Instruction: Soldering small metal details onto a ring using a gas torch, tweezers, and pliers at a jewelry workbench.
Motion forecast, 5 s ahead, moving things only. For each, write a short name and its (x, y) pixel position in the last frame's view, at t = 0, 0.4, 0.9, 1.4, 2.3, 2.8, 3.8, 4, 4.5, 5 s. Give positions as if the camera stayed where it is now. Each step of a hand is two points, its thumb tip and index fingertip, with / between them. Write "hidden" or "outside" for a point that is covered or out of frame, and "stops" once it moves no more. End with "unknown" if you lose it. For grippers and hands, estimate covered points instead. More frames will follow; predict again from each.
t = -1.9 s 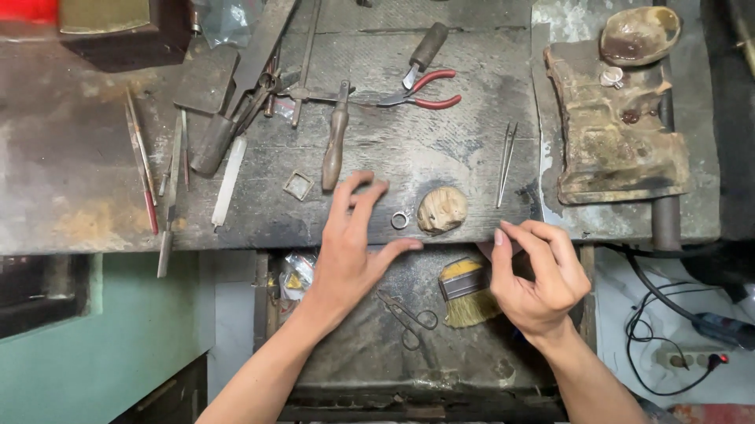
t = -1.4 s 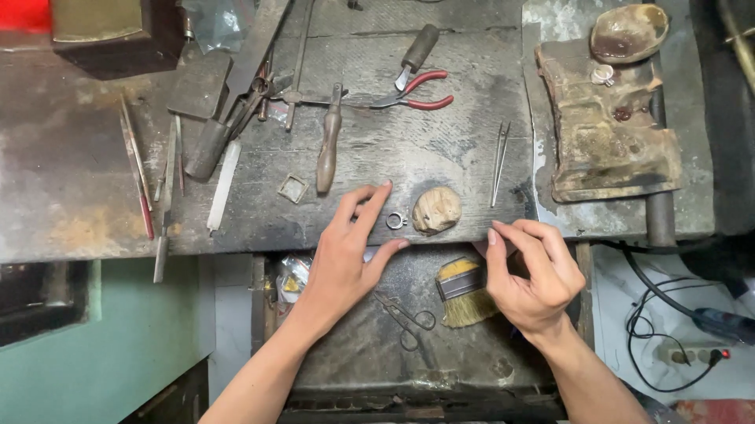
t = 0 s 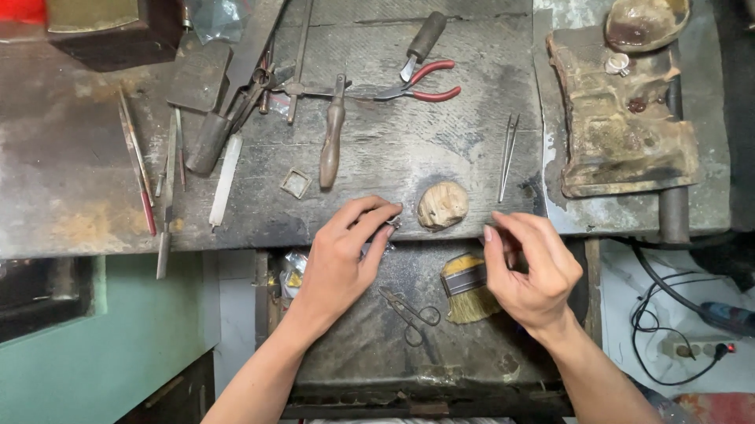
silver ring: (393, 221) (394, 215) (394, 215) (394, 215) (460, 240) (451, 251) (452, 248) (447, 250) (434, 229) (431, 225)
red-handled pliers: (415, 87) (415, 87) (420, 84) (444, 101) (504, 248) (487, 254) (491, 260) (495, 259) (492, 247) (492, 233)
left hand: (389, 225)/(401, 209) (384, 230)/(384, 194) (375, 223)/(380, 191) (372, 229)/(361, 242) (452, 250)/(456, 225) (446, 265)/(442, 231) (442, 251)/(451, 233) (445, 257)/(455, 236) (436, 244)/(437, 217) (416, 220)/(434, 210)
right hand: (493, 221)/(494, 217) (420, 130)/(414, 73) (443, 105)/(440, 88) (462, 111)/(463, 95) (464, 250)/(472, 231) (457, 259)/(461, 242) (457, 258)/(467, 239) (454, 264)/(468, 241) (473, 286)/(474, 226) (494, 255)/(470, 217)

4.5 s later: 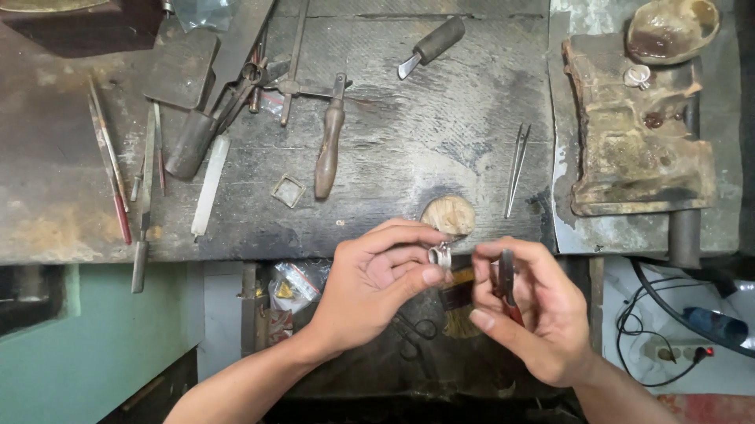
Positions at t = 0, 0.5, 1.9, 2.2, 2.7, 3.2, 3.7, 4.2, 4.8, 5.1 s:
silver ring: (440, 256) (437, 251) (398, 241) stops
red-handled pliers: (507, 286) (509, 275) (407, 287) (412, 287) (415, 272) stops
left hand: (441, 273)/(443, 242) (421, 247)/(440, 234) (393, 250)/(417, 209) (394, 250)/(417, 216) (396, 249)/(416, 219) (397, 259)/(407, 235) (389, 225)/(389, 221) (395, 249)/(400, 234) (398, 242)/(396, 235) (398, 242)/(396, 236)
right hand: (479, 317)/(482, 252) (505, 289)/(479, 242) (412, 286)/(388, 299) (413, 281)/(391, 297) (410, 279)/(415, 307) (408, 274)/(424, 303) (409, 275)/(428, 303) stops

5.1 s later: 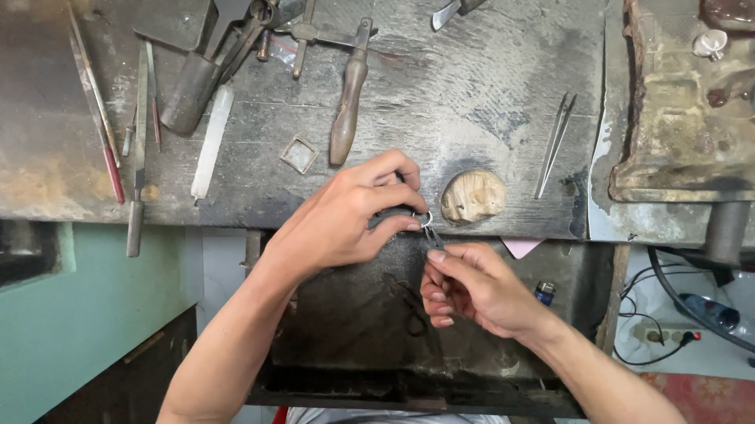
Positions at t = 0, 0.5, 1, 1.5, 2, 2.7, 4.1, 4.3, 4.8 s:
silver ring: (422, 218) (422, 218) (423, 219) (426, 220) (430, 219) (432, 220) (428, 216) (427, 216) (447, 235)
red-handled pliers: (435, 247) (436, 247) (436, 253) (458, 268) (435, 267) (436, 250) (454, 265) (454, 266) (493, 258)
left hand: (421, 220)/(419, 213) (420, 220)/(420, 212) (418, 218)/(423, 210) (421, 228)/(449, 199) (426, 225)/(447, 194) (431, 224)/(445, 202) (423, 215)/(432, 204) (424, 219)/(429, 203) (446, 247)/(443, 226)
right hand: (426, 255)/(446, 288) (427, 255)/(448, 285) (431, 262)/(421, 289) (458, 268)/(436, 283) (437, 264)/(410, 278) (430, 250)/(428, 283) (450, 267)/(425, 278) (450, 270)/(426, 278) (468, 262)/(456, 254)

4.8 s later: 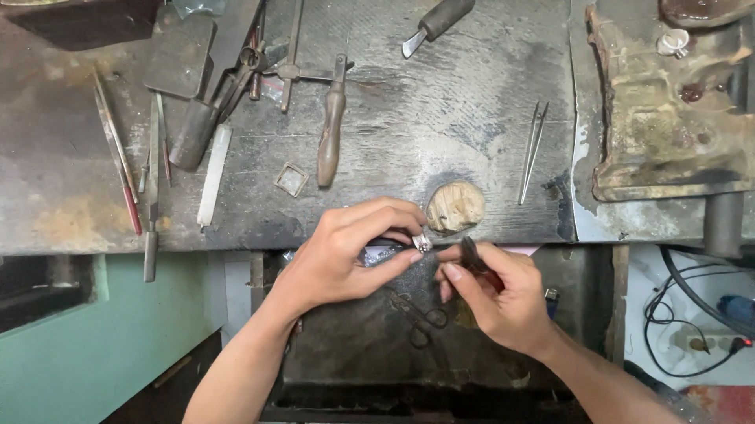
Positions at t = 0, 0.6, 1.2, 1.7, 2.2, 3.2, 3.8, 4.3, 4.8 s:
silver ring: (421, 241) (437, 255) (466, 240) (503, 219) (491, 221) (480, 229) (485, 240) (485, 240) (483, 251)
red-handled pliers: (475, 263) (483, 269) (530, 264) (533, 250) (523, 254) (503, 270) (496, 278) (496, 277) (489, 277)
left hand: (421, 253)/(417, 233) (437, 264)/(447, 245) (465, 255)/(474, 220) (483, 219)/(520, 191) (473, 219)/(512, 190) (471, 240)/(490, 217) (477, 243)/(494, 227) (481, 251)/(500, 227) (480, 257)/(489, 240)
right hand: (451, 268)/(441, 261) (441, 257)/(447, 251) (494, 255)/(494, 245) (503, 243)/(499, 228) (488, 244)/(489, 222) (501, 273)/(481, 293) (496, 277)/(475, 300) (494, 280)/(481, 300) (487, 280)/(506, 312)

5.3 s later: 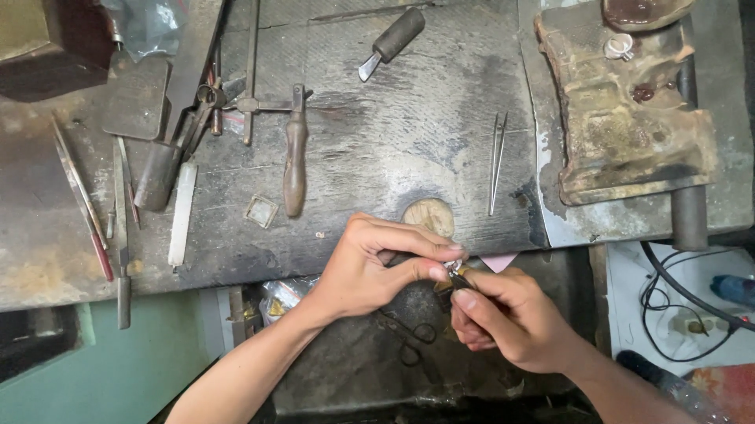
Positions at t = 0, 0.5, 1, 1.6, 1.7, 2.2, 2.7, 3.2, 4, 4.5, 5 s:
left hand: (450, 272)/(455, 257) (432, 262)/(447, 246) (437, 269)/(452, 248) (436, 261)/(454, 248) (436, 267)/(450, 245) (445, 279)/(453, 256) (447, 283)/(455, 262) (451, 276)/(452, 262) (446, 271)/(454, 249) (448, 279)/(452, 266) (447, 277)/(448, 274)
right hand: (458, 296)/(473, 329) (473, 299)/(445, 302) (470, 297)/(441, 299) (471, 296)/(443, 300) (470, 295)/(445, 303) (469, 301)/(441, 309) (465, 300)/(468, 330) (458, 298)/(478, 327) (476, 293)/(447, 312) (467, 296)/(472, 328) (468, 287)/(486, 324)

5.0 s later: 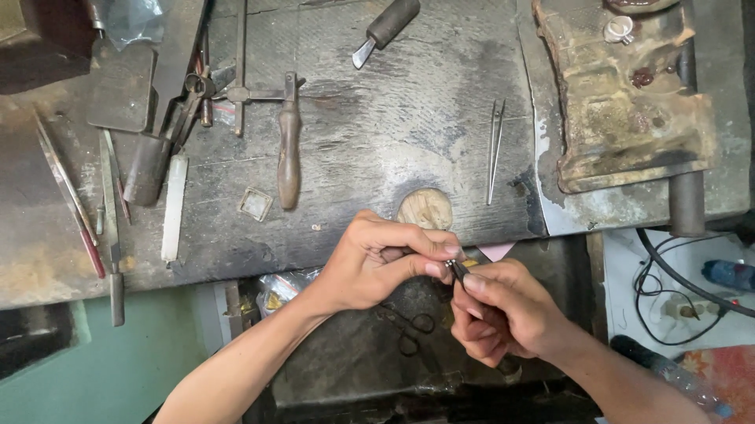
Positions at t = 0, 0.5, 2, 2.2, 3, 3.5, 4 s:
silver ring: (449, 263) (453, 263) (463, 268) (464, 266) (457, 255) (454, 206) (452, 202)
red-handled pliers: (464, 279) (537, 271) (517, 271) (518, 271) (510, 257) (484, 246) (465, 241)
left hand: (444, 268)/(445, 265) (448, 271)/(461, 251) (455, 268)/(467, 246) (451, 263)/(467, 245) (454, 275)/(460, 233) (464, 212)/(455, 200) (443, 200)/(459, 196)
right hand: (465, 277)/(484, 314) (497, 277)/(499, 259) (479, 272)/(482, 248) (479, 271)/(484, 247) (492, 266)/(475, 255) (482, 247)/(467, 261) (465, 243)/(444, 251)

